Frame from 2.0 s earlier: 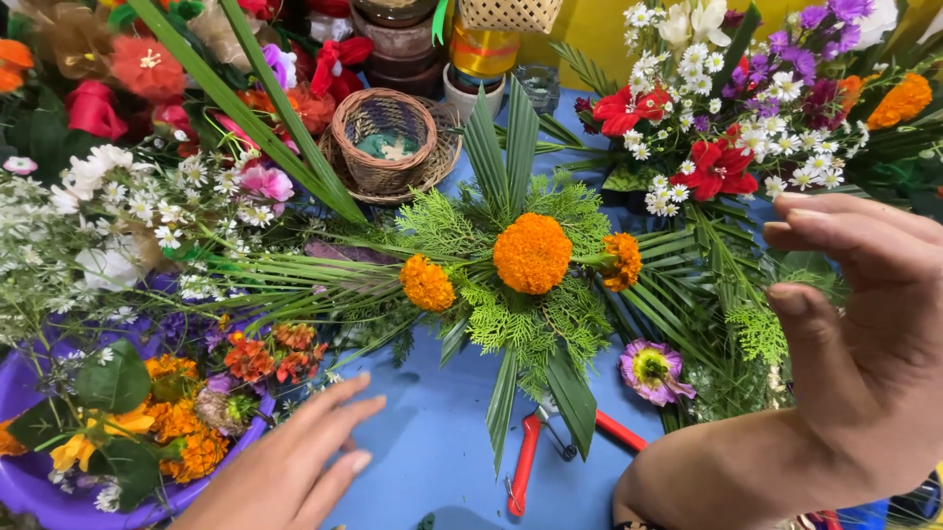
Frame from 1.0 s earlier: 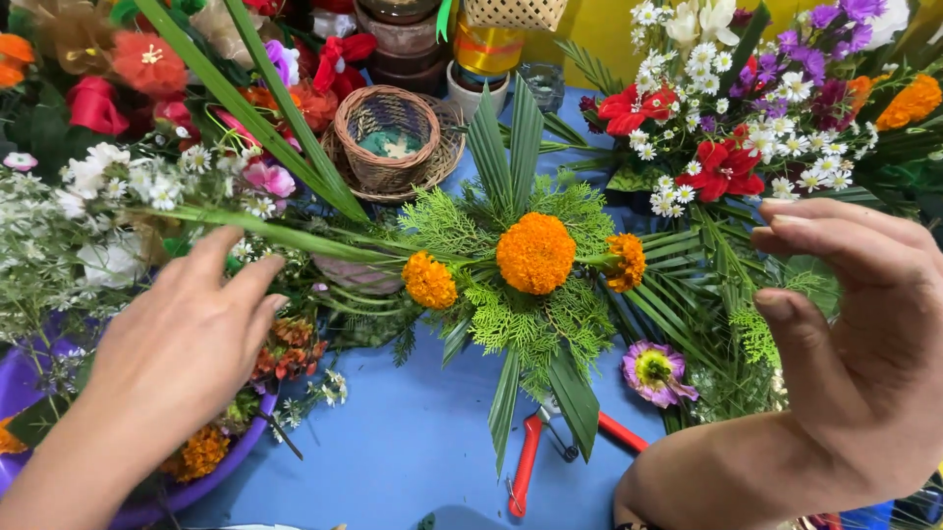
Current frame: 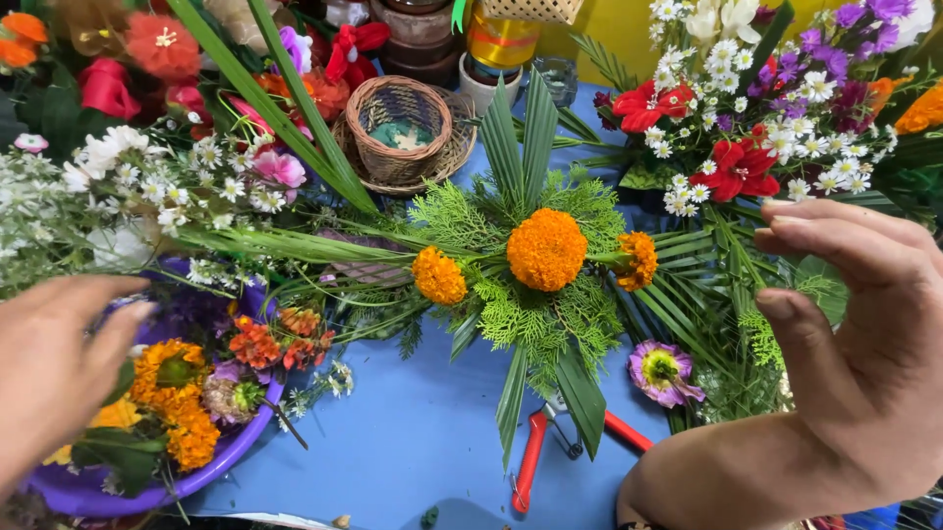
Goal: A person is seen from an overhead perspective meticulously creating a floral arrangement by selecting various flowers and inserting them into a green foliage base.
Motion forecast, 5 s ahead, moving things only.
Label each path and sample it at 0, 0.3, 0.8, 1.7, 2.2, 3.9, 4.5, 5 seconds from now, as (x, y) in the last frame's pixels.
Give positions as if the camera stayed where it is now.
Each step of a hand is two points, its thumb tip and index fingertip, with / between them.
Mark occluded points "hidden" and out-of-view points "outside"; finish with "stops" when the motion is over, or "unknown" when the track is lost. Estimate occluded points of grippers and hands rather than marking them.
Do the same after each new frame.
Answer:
orange marigold with stem: (169, 374) (169, 374) (132, 369) (140, 355) (147, 338) hidden (191, 287) (93, 355)
left hand: (144, 306)/(140, 285) (175, 392)/(179, 334) (102, 347)/(118, 345) (90, 307)/(99, 300) (83, 296)/(99, 287) unknown
right hand: (772, 289)/(803, 227) (774, 289)/(802, 227) (776, 287)/(803, 223) (764, 274)/(786, 228) (768, 289)/(789, 234) (766, 208)/(757, 197) (666, 238)/(657, 224) (652, 250)/(643, 236)

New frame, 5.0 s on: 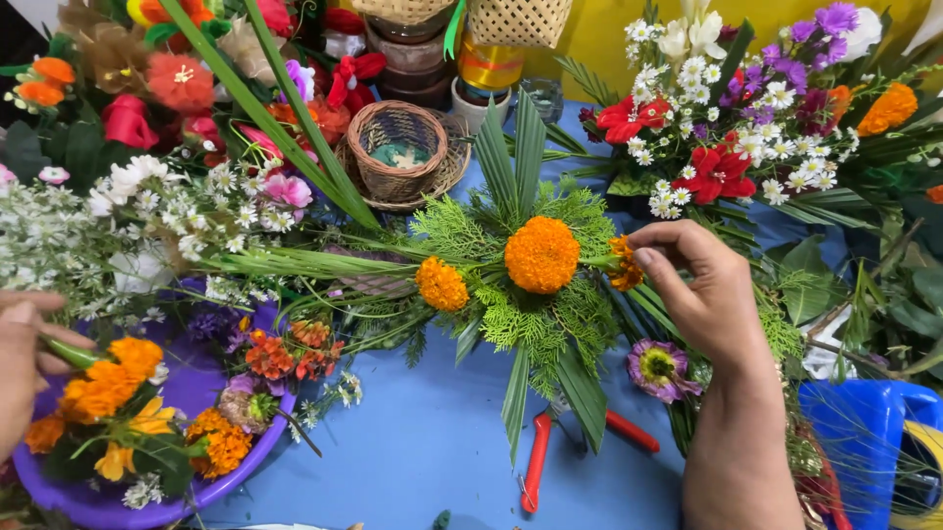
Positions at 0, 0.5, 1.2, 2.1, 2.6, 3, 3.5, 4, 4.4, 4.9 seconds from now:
orange marigold with stem: (112, 378) (183, 389) stops
white chrysanthemum sprig: (130, 181) (130, 181) (55, 134) (430, 252) (559, 227) (714, 182) (708, 175) (600, 205) (573, 184) (525, 155)
left hand: (35, 307)/(61, 305) (130, 262)/(112, 266) (127, 186)/(125, 184) (453, 324)/(481, 320) (570, 294)/(585, 279) (545, 247)/(565, 216) (532, 243)/(545, 201) (589, 261)/(584, 254) (580, 250)/(584, 239) (543, 219)/(560, 209)
right hand: (641, 253)/(632, 241) (632, 267)/(625, 251) (631, 267)/(626, 252) (565, 346)/(552, 314) (561, 321)/(552, 280) (634, 257)/(624, 229) (624, 245)/(617, 227) (577, 289)/(588, 273) (595, 279)/(585, 261) (650, 253)/(645, 233)

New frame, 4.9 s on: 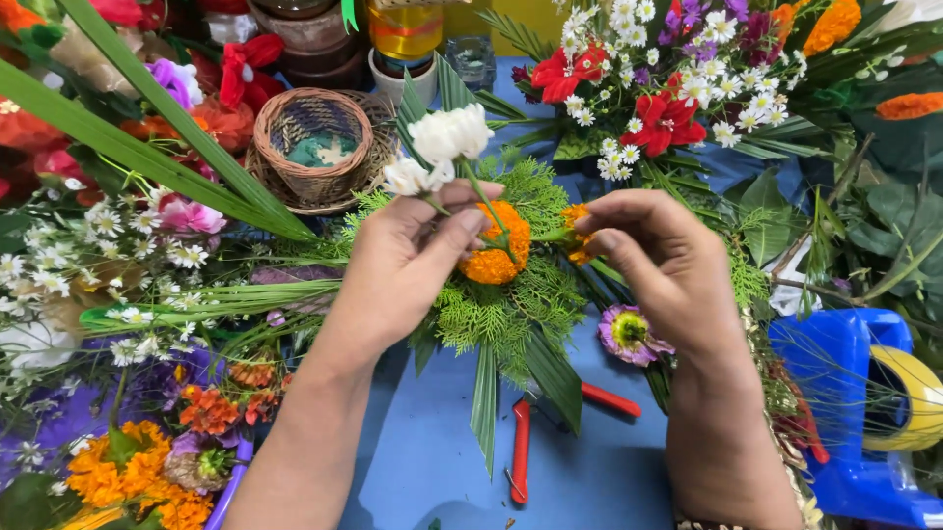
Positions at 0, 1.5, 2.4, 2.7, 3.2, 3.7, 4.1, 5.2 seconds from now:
white chrysanthemum sprig: (441, 147) (444, 283) (414, 210) (404, 196) (409, 147) (393, 181) (416, 190) (397, 159)
red-handled pruning shears: (538, 405) (526, 415) (549, 420) stops
left hand: (475, 218)/(493, 203) (459, 226)/(495, 196) (410, 230)/(441, 186) (407, 229)/(427, 204) (440, 223)/(443, 174) (421, 215)/(402, 192) (427, 221)/(416, 214) (419, 206)/(412, 225)
right hand: (599, 235)/(591, 213) (511, 458)/(567, 387) (581, 337)/(583, 301) (460, 262)/(466, 234) (454, 247)/(454, 236) (511, 236)/(507, 217) (517, 237)/(513, 205) (506, 272)/(494, 210)

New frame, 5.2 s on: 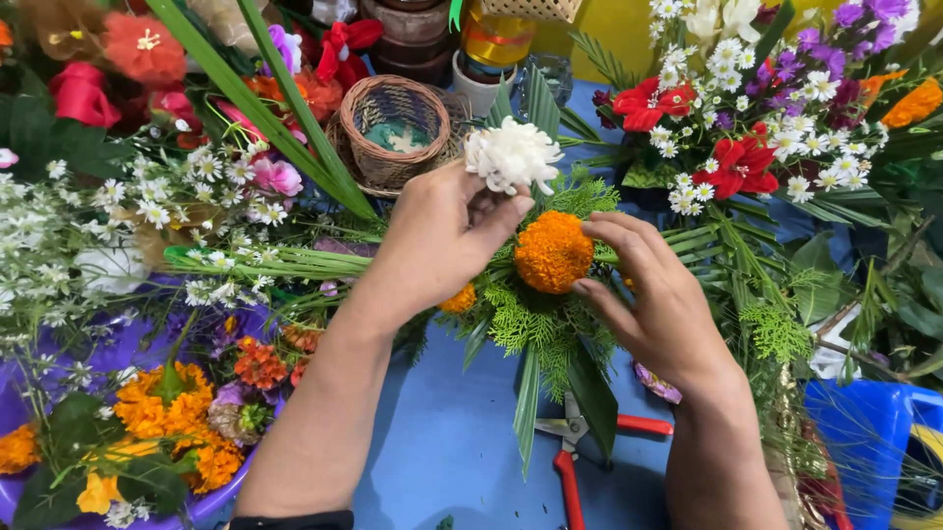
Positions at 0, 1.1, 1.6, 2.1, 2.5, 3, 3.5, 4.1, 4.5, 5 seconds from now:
white chrysanthemum sprig: (511, 156) (604, 277) (623, 283) (625, 293) (592, 289) (586, 281) (521, 271) (437, 254) (439, 251) (480, 218)
left hand: (522, 203)/(509, 221) (605, 310)/(625, 265) (622, 309)/(617, 283) (636, 322)/(621, 292) (619, 323)/(632, 303) (614, 322)/(624, 298) (587, 298)/(600, 262) (545, 265)/(545, 231) (542, 258)/(536, 225) (532, 259)/(533, 237)
right hand: (579, 283)/(581, 222) (646, 312)/(644, 260) (647, 322)/(658, 272) (643, 329)/(650, 315) (630, 321)/(641, 311) (638, 345)/(655, 291) outside/(942, 275) (794, 287)/(787, 287) (816, 274)/(822, 276) (833, 308)/(841, 282)

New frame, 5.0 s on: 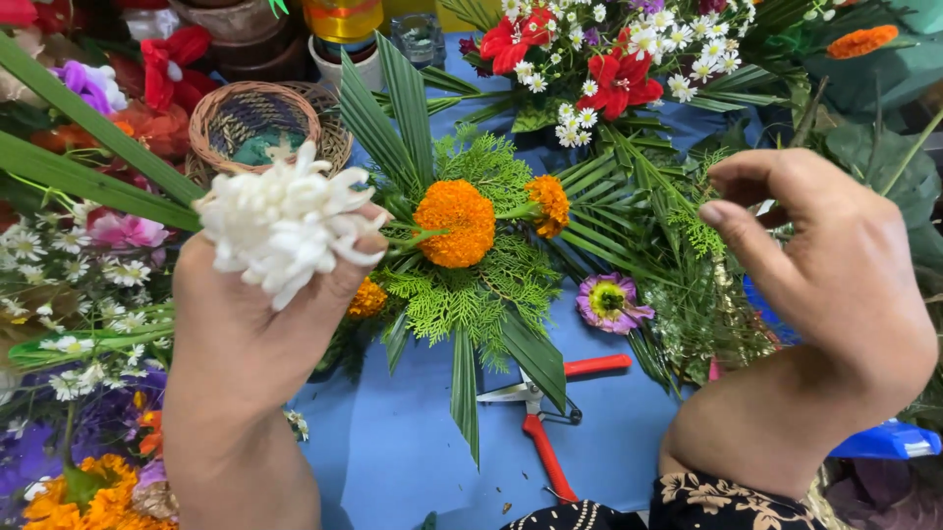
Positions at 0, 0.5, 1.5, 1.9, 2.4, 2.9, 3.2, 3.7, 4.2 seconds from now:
white chrysanthemum sprig: (287, 224) (367, 226) (500, 249) outside (852, 92) (849, 96) (834, 85) (634, 226) (630, 282)
left hand: (363, 251)/(366, 226) (407, 261)/(412, 251) (498, 288)/(478, 276) (570, 323)/(548, 269) (659, 445)/(674, 416) (654, 449)/(667, 415) (636, 477)/(633, 458) (638, 487)/(629, 485) (615, 475)/(604, 440)
right hand: (716, 204)/(720, 175) (648, 243)/(651, 193) (531, 297)/(520, 264) (645, 151)/(652, 158) (881, 96)/(861, 85) (884, 100)/(864, 91) (787, 106)/(783, 102) (626, 318)/(625, 321) (615, 335)/(619, 337)

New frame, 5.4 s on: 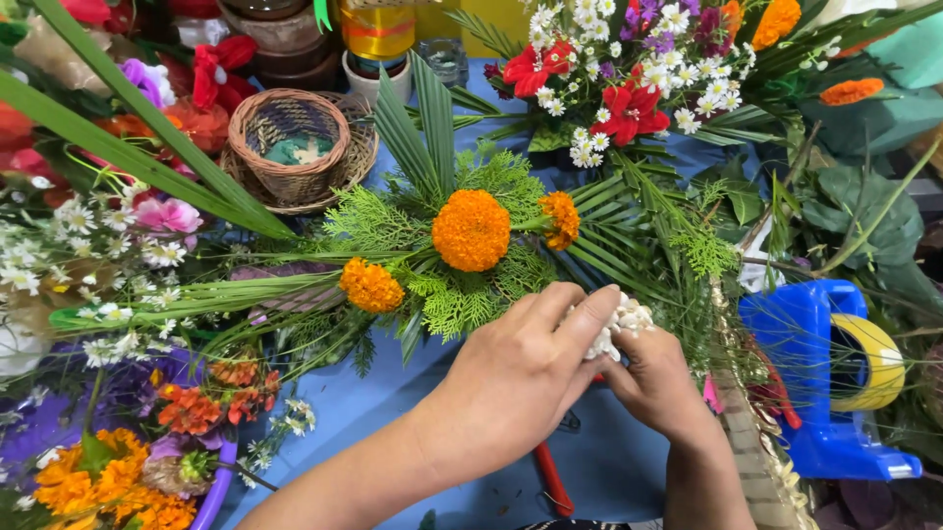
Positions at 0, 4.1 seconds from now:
white chrysanthemum sprig: (620, 324) (565, 319)
left hand: (597, 359)/(611, 293) outside
right hand: (599, 353)/(611, 357) (623, 374)/(627, 355)

